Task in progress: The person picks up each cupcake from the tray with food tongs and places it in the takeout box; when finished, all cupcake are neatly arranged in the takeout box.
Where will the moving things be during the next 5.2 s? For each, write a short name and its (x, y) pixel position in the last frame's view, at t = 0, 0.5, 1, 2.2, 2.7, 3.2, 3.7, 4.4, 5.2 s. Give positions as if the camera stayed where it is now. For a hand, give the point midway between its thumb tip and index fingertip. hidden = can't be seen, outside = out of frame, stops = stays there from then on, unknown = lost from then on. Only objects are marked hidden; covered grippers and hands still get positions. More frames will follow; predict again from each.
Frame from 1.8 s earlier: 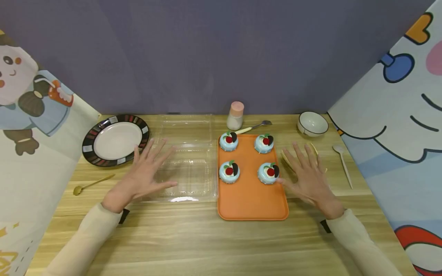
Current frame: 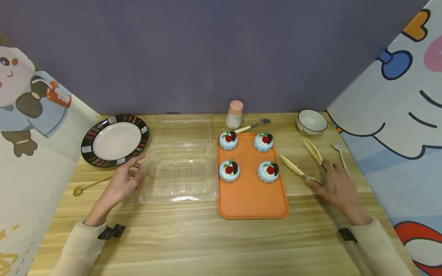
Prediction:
food tongs with yellow tips: (314, 170) (318, 171) (306, 180) (282, 160) (232, 156) (198, 158) (195, 159) (200, 156) (283, 143)
blue cupcake with cherry: (269, 172) (269, 172) (269, 172) (247, 152) (197, 156) (166, 165) stops
right hand: (319, 172) (323, 174) (311, 183) (286, 162) (235, 157) (200, 161) (198, 163) (202, 158) (287, 144)

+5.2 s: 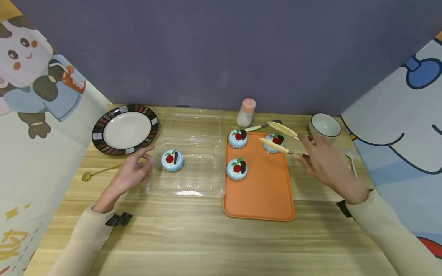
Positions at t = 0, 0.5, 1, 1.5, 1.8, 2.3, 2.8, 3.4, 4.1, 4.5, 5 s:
food tongs with yellow tips: (296, 146) (307, 157) (301, 157) (296, 164) (296, 162) (280, 153) (231, 164) (214, 170) (214, 171) (218, 169) (252, 157)
blue cupcake with cherry: (274, 143) (274, 143) (272, 145) (268, 152) (267, 148) (249, 138) (198, 162) (182, 177) stops
right hand: (299, 147) (312, 159) (305, 159) (301, 166) (301, 165) (285, 156) (238, 165) (218, 173) (218, 175) (224, 170) (256, 161)

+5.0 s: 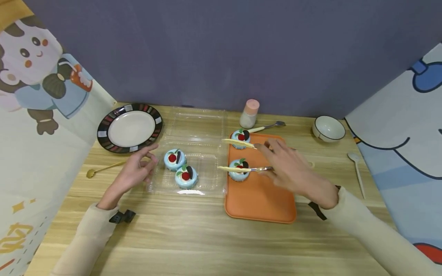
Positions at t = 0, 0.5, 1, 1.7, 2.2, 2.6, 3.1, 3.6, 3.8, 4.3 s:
food tongs with yellow tips: (254, 158) (282, 173) (270, 178) (274, 175) (276, 173) (275, 165) (244, 160) (229, 159) (226, 160) (225, 160)
blue cupcake with cherry: (239, 170) (239, 170) (239, 170) (245, 165) (247, 162) (244, 152) (211, 151) (200, 158) stops
right hand: (259, 162) (286, 176) (274, 181) (280, 177) (282, 175) (279, 168) (248, 163) (234, 163) (230, 164) (228, 163)

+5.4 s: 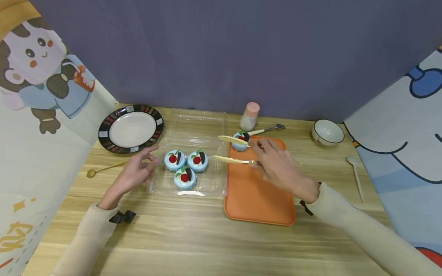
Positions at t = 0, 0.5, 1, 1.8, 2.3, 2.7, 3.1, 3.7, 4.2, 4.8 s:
food tongs with yellow tips: (247, 153) (279, 152) (268, 151) (273, 163) (275, 166) (274, 161) (252, 167) (235, 170) (232, 170) (232, 169)
blue cupcake with cherry: (240, 141) (240, 141) (241, 141) (246, 152) (248, 155) (245, 148) (219, 159) (208, 175) (208, 176) (206, 179)
right hand: (251, 156) (283, 154) (272, 153) (277, 164) (280, 168) (278, 164) (257, 170) (243, 175) (239, 173) (239, 172)

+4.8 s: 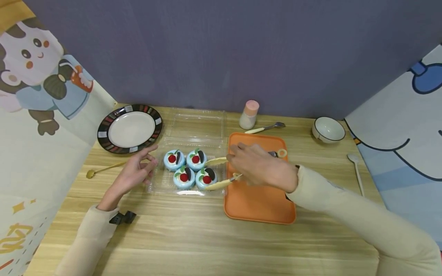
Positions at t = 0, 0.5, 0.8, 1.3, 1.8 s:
food tongs with yellow tips: (231, 169) (246, 166) (266, 160) (315, 164) (321, 174)
right hand: (239, 172) (251, 169) (270, 162) (318, 166) (327, 177)

